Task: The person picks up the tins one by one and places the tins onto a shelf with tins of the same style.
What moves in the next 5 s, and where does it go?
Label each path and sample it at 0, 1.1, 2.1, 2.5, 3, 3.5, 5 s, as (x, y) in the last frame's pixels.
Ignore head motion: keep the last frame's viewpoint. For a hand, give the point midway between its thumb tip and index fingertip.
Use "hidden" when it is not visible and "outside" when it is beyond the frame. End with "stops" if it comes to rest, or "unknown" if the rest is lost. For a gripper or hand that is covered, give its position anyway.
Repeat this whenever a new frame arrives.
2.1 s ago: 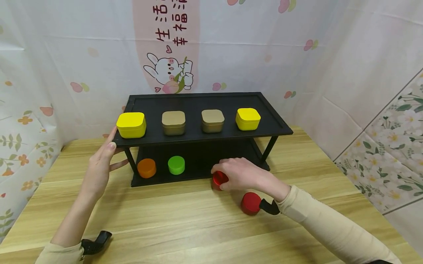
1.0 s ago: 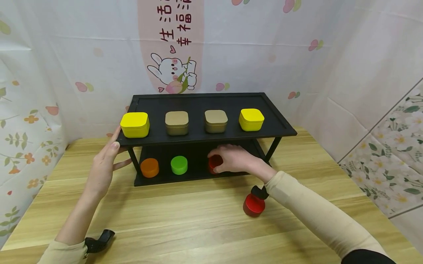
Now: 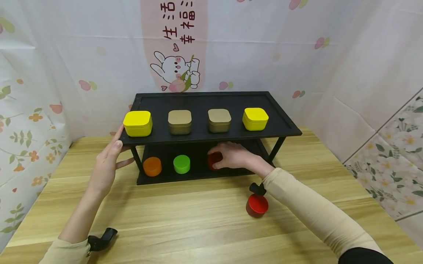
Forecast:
right hand: (213, 161) (217, 158) (235, 159) (241, 162) (246, 171) (250, 184) (253, 207)

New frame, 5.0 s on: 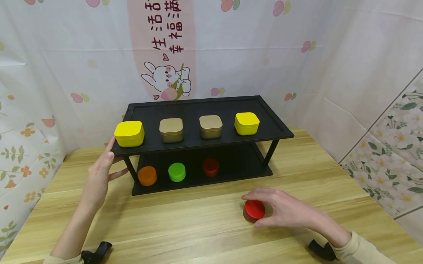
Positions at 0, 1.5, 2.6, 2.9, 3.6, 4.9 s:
round red tin: (254, 210) (252, 204) (248, 184) (247, 180) (246, 171) (243, 163)
right hand: (249, 213) (249, 206) (245, 184) (245, 179) (243, 171) (241, 163)

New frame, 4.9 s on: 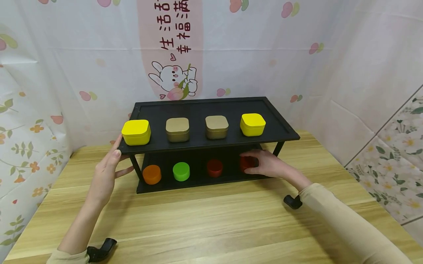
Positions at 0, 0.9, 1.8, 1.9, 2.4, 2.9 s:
right hand: (245, 164) (245, 164) (253, 164) (254, 165) (262, 167) (274, 168)

